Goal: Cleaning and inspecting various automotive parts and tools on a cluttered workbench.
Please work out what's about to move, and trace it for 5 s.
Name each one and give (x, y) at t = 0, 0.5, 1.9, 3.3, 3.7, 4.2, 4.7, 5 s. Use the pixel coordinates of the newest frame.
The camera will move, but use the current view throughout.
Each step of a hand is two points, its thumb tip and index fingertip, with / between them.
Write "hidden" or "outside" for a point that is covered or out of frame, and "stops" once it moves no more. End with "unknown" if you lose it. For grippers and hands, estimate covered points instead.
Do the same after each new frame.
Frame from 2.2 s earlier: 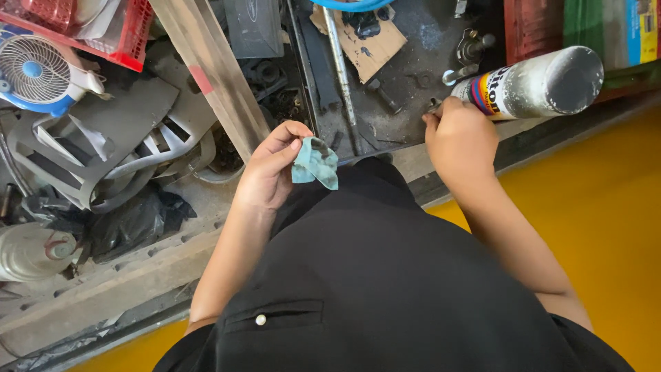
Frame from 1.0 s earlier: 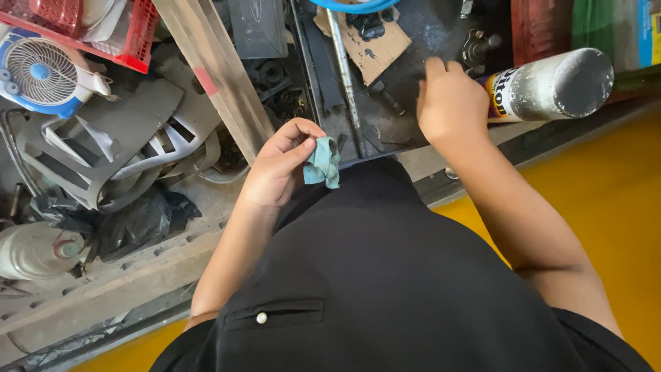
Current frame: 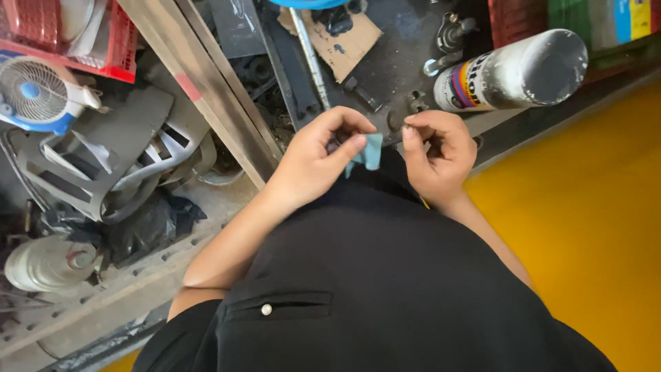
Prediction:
teal cleaning cloth: (367, 152) (397, 121) (376, 167) (347, 177) (356, 153) (360, 69) (369, 59) (367, 60)
dark metal washer: (397, 120) (404, 118) (374, 165) (381, 136) (381, 118) (409, 38) (419, 35) (418, 34)
left hand: (362, 141)/(369, 134) (375, 134)/(374, 124) (356, 173)/(354, 156) (362, 166)/(363, 149) (366, 136)/(363, 122) (395, 40)/(386, 37) (406, 39)/(394, 50) (400, 38)/(392, 47)
right hand: (411, 128)/(418, 122) (412, 131)/(417, 121) (392, 149)/(399, 137) (382, 158)/(382, 157) (380, 159)/(380, 152) (427, 154)/(420, 156) (449, 137)/(440, 140) (456, 130)/(448, 133)

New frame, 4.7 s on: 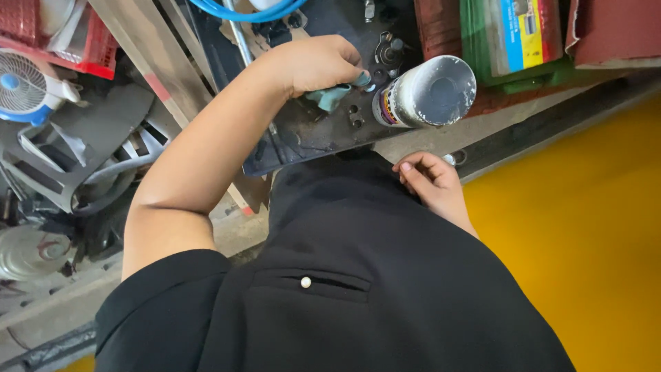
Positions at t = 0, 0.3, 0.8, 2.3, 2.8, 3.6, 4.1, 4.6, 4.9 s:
teal cleaning cloth: (333, 95) (332, 96) (330, 101) (236, 180) (248, 178) (297, 203) (336, 166) (346, 168) (363, 177)
dark hex bolt: (303, 122) (303, 122) (303, 122) (303, 122) (317, 134) (276, 175) (326, 148) (342, 156) (358, 165)
left hand: (364, 81)/(356, 88) (360, 79)/(355, 85) (359, 79)/(349, 74) (209, 184)/(203, 165) (225, 185)/(226, 158) (281, 187)/(269, 167) (318, 167)/(307, 156) (327, 172)/(326, 161) (346, 184)/(336, 183)
right hand: (405, 168)/(398, 170) (412, 162)/(405, 164) (418, 157)/(412, 159) (318, 109)/(330, 90) (329, 127)/(332, 110) (311, 204)/(303, 183) (336, 162)/(338, 147) (346, 166)/(343, 153) (356, 167)/(357, 157)

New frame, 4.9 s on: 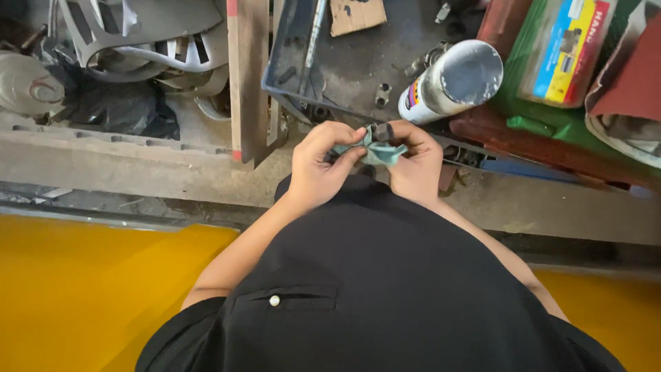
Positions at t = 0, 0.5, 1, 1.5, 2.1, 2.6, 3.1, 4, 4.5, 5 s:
teal cleaning cloth: (377, 152) (390, 158) (385, 176) (386, 182) (398, 169) (374, 176) (368, 193) (337, 128) (328, 129) (339, 125)
dark hex bolt: (381, 133) (396, 137) (394, 153) (395, 164) (398, 150) (382, 166) (376, 173) (349, 140) (344, 127) (345, 119)
left hand: (362, 148)/(355, 139) (380, 153)/(374, 146) (372, 157)/(375, 166) (374, 166)/(371, 171) (382, 164)/(376, 165) (361, 164)/(357, 161) (354, 164)/(350, 167) (320, 120)/(315, 122) (313, 117)/(317, 117) (324, 113)/(330, 112)
right hand: (375, 145)/(381, 135) (392, 157)/(400, 153) (395, 167)/(404, 163) (395, 172)/(400, 166) (395, 168)/(401, 157) (396, 172)/(394, 160) (392, 181)/(393, 162) (365, 144)/(371, 123) (352, 130)/(359, 109) (354, 129)/(361, 108)

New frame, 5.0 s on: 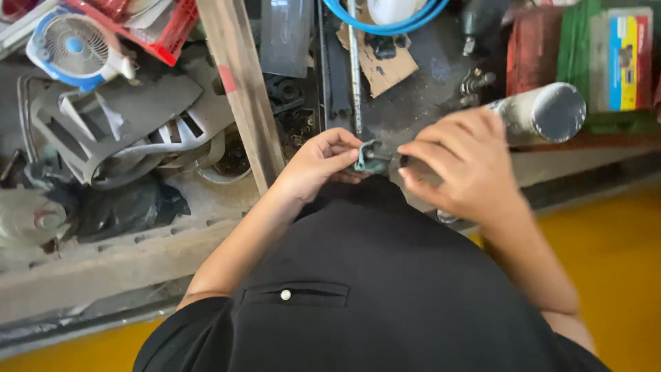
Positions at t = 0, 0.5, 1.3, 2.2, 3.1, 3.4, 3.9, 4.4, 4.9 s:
teal cleaning cloth: (372, 158) (362, 148) (332, 148) (326, 149) (369, 185) (406, 174) (410, 182) (421, 176) (438, 188)
dark hex bolt: (390, 159) (497, 75) hidden hidden (466, 57) stops
short black pin: (339, 143) (339, 143) (339, 143) (339, 143) (339, 143) (339, 143) (358, 132) (377, 121) (395, 111)
left hand: (355, 152)/(358, 148) (344, 140)/(347, 138) (312, 141)/(316, 140) (304, 139)/(308, 138) (355, 172)/(357, 166) (315, 131)/(314, 124) (329, 142)/(332, 134) (314, 138)/(324, 128) (381, 117)/(377, 90)
right hand: (406, 168)/(411, 149) (500, 90)/(507, 66) (486, 88)/(498, 59) (492, 77)/(505, 49) (385, 196)/(400, 192) (416, 182)/(414, 174) (415, 195)/(433, 195) (431, 192)/(442, 186) (442, 197)/(451, 191)

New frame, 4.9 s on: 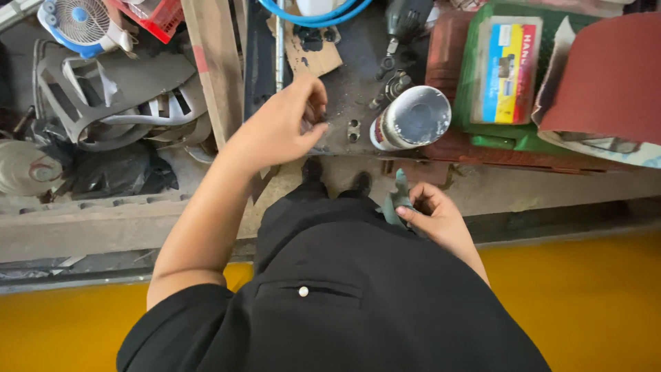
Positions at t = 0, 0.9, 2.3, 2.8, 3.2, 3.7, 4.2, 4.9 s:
teal cleaning cloth: (398, 202) (405, 215) (404, 206) (320, 178) (283, 159) (348, 155) (310, 109) (325, 112)
long steel tie rod with ball joint: (280, 52) (280, 52) (280, 52) (280, 52) (280, 52) (280, 52) (290, 56) (310, 62)
left hand: (324, 125)/(319, 99) (387, 66)/(411, 53) (337, 108)/(339, 89) (318, 176)/(326, 155) (271, 157)/(274, 151) (270, 134)/(272, 131) (248, 133)/(250, 128) (266, 147)/(270, 143)
right hand: (400, 211)/(411, 206) (409, 225)/(421, 226) (417, 221)/(418, 211) (339, 181)/(332, 173) (298, 152)/(310, 148) (350, 173)/(354, 165) (319, 115)/(324, 106) (331, 101)/(358, 81)

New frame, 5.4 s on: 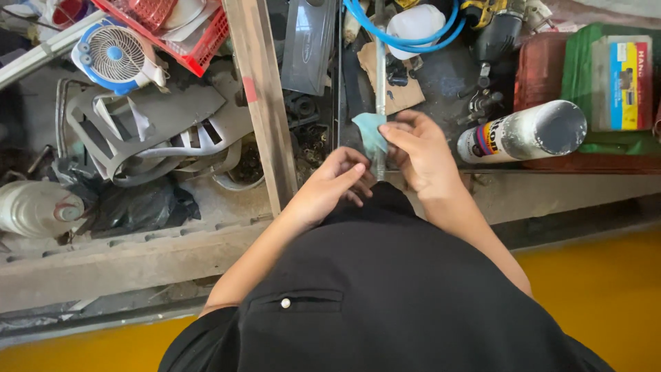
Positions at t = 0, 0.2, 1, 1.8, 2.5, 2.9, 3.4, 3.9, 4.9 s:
teal cleaning cloth: (371, 132) (360, 125) (345, 125) (359, 142) (345, 174) (373, 183) (388, 211) (391, 227) (401, 179)
long steel tie rod with ball joint: (380, 74) (371, 67) (361, 69) (358, 72) (326, 87) (345, 102) (338, 131) (337, 133) (399, 134)
left hand: (359, 164)/(365, 166) (353, 153)/(349, 146) (333, 163)/(333, 156) (361, 128)/(346, 128) (334, 156)/(323, 150) (295, 166)/(304, 167) (348, 153)/(358, 144) (370, 171)/(374, 170) (383, 208)/(395, 207)
right hand: (388, 127)/(397, 112) (377, 119)/(361, 120) (360, 110)/(350, 111) (361, 126)/(346, 128) (344, 149)/(337, 155) (366, 165)/(365, 174) (378, 189)/(376, 200) (394, 217)/(388, 213) (406, 151)/(393, 158)

